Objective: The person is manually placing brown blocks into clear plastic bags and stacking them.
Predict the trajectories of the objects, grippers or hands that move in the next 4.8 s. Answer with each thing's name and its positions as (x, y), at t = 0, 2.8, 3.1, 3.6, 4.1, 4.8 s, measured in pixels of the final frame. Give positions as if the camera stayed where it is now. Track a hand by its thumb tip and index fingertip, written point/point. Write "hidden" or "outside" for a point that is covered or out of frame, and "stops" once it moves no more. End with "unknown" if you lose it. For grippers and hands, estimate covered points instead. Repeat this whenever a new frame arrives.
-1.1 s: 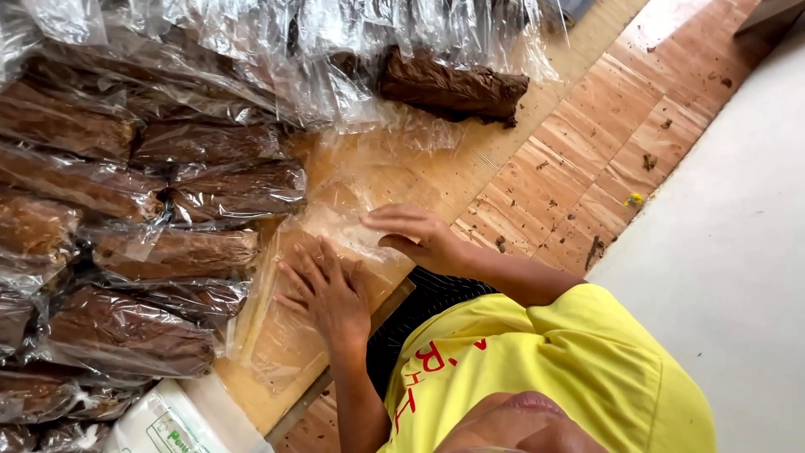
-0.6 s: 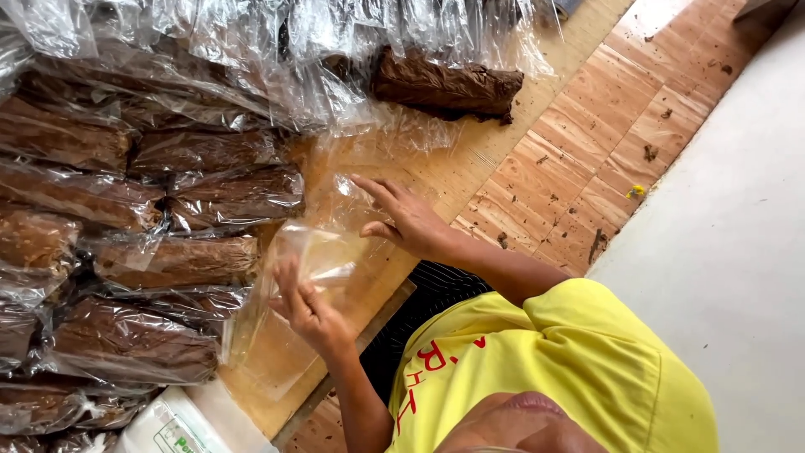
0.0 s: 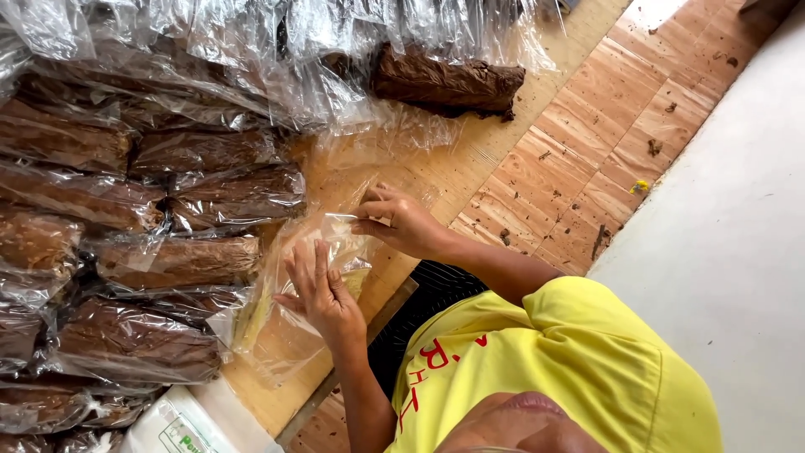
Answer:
clear plastic bag: (308, 279) (282, 427) (338, 319) (358, 253) (366, 272) (337, 266)
left hand: (334, 267)/(321, 241) (261, 437)/outside (332, 305)/(320, 306) (401, 253)/(328, 233) (376, 266)/(295, 252) (360, 280)/(339, 282)
right hand: (352, 231)/(356, 225) (368, 280)/(355, 248) (374, 254)/(338, 249) (351, 238)/(345, 215) (378, 242)/(376, 244) (369, 285)/(382, 267)

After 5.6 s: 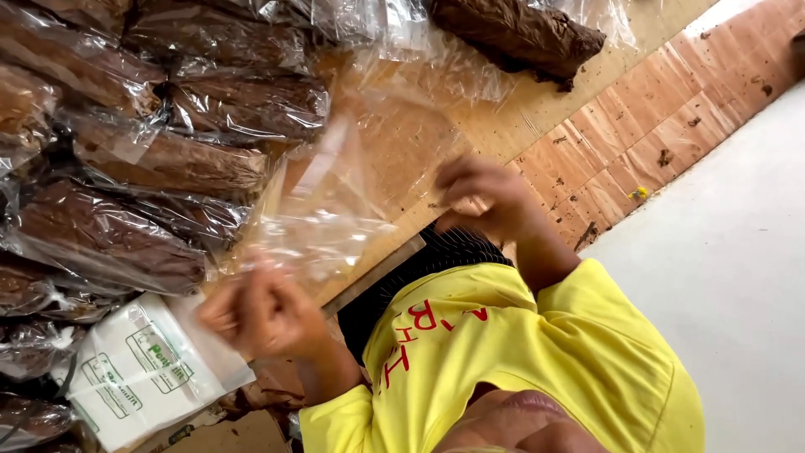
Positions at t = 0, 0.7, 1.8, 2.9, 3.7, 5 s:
clear plastic bag: (312, 226) (307, 189) (317, 186) (296, 179) (289, 187) (287, 172)
brown leafy block: (518, 34) (505, 27) (451, 168) (425, 217) (421, 223) (417, 194)
left hand: (251, 261)/(266, 264) (341, 210)/(338, 188) (335, 201)/(324, 172) (364, 222)/(344, 186) (340, 220)/(357, 181) (363, 203)/(374, 177)
right hand: (430, 223)/(441, 206) (503, 69)/(544, 21) (462, 206)/(454, 128) (446, 237)/(430, 183) (420, 226)/(381, 186) (420, 175)/(410, 153)

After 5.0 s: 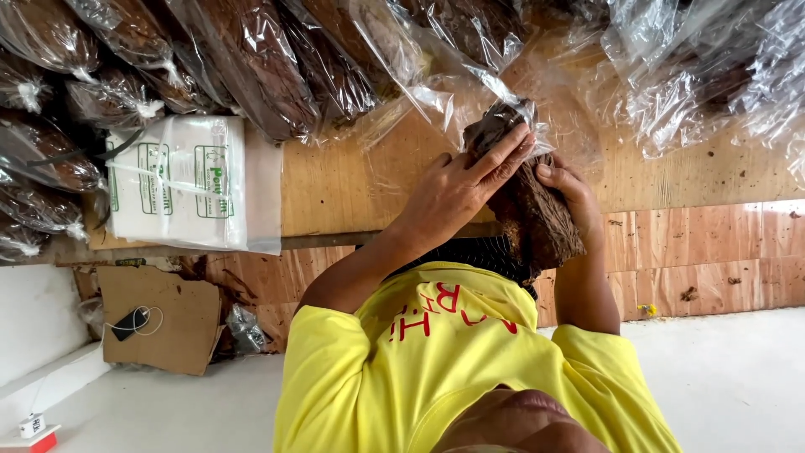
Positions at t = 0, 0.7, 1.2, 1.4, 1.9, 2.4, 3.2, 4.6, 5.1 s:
clear plastic bag: (459, 88) (472, 117) (486, 124) (495, 117) (523, 92) (559, 85) (525, 78) (535, 183) (535, 160)
brown leafy block: (522, 186) (514, 177) (513, 155) (514, 152) (533, 121) (562, 114) (527, 116) (530, 186) (534, 165)
left hand: (495, 160)/(537, 142) (510, 190)/(552, 179) (525, 200)/(561, 187) (526, 211)/(568, 205) (548, 205)/(578, 191) (520, 167)/(522, 171) (531, 175)/(560, 154) (485, 138)/(461, 68) (438, 115)/(374, 31)
right hand: (544, 172)/(538, 149) (530, 192)/(527, 167) (528, 185)/(533, 168) (524, 187)/(533, 169) (531, 191)/(552, 175) (572, 169)/(568, 161) (542, 163)/(542, 167) (559, 213)/(536, 122) (551, 196)/(531, 169)

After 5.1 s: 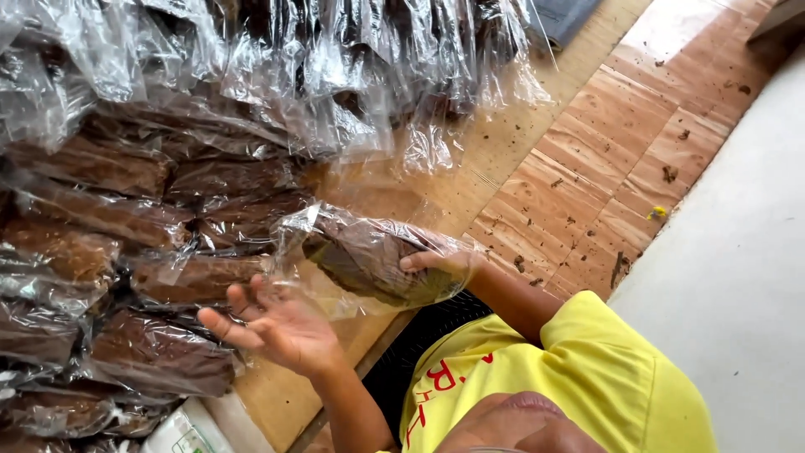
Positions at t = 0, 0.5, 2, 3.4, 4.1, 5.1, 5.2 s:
clear plastic bag: (375, 258) (362, 271) (314, 272) (293, 295) (251, 305) (438, 200) (438, 199)
brown leafy block: (377, 260) (371, 273) (304, 276) (283, 302) (246, 302) (440, 199) (440, 198)
left hand: (263, 323)/(200, 315) (357, 281)/(326, 265) (351, 251)/(337, 242) (345, 286)/(343, 284) (306, 290)/(309, 278) (453, 272)/(462, 320) (451, 273)/(457, 316)
right hand: (404, 268)/(383, 261) (393, 286)/(360, 237) (386, 278)/(371, 236) (422, 296)/(433, 202) (403, 311)/(398, 294) (416, 195)/(424, 174) (424, 189)/(431, 170)

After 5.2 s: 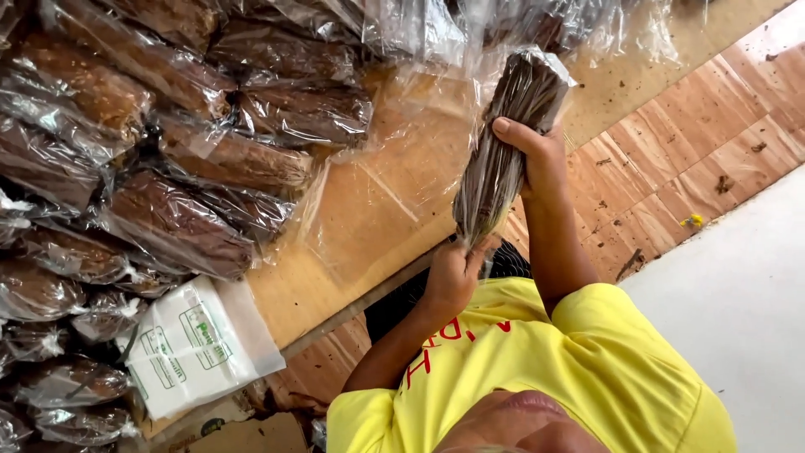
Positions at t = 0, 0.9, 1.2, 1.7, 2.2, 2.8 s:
clear plastic bag: (506, 145) (543, 129) (513, 150) (412, 259) (365, 235) (329, 236)
brown leafy block: (506, 145) (548, 129) (514, 134) (401, 254) (365, 235) (326, 236)
left hand: (492, 228)/(480, 272) (487, 217)/(488, 238) (474, 265)/(452, 183) (365, 211)/(361, 210) (354, 211)/(290, 181) (309, 226)/(302, 206)
right hand: (494, 128)/(508, 109) (495, 200)/(460, 175) (489, 199)/(464, 211) (438, 291)/(407, 268) (422, 269)/(429, 277) (429, 225)/(412, 206)

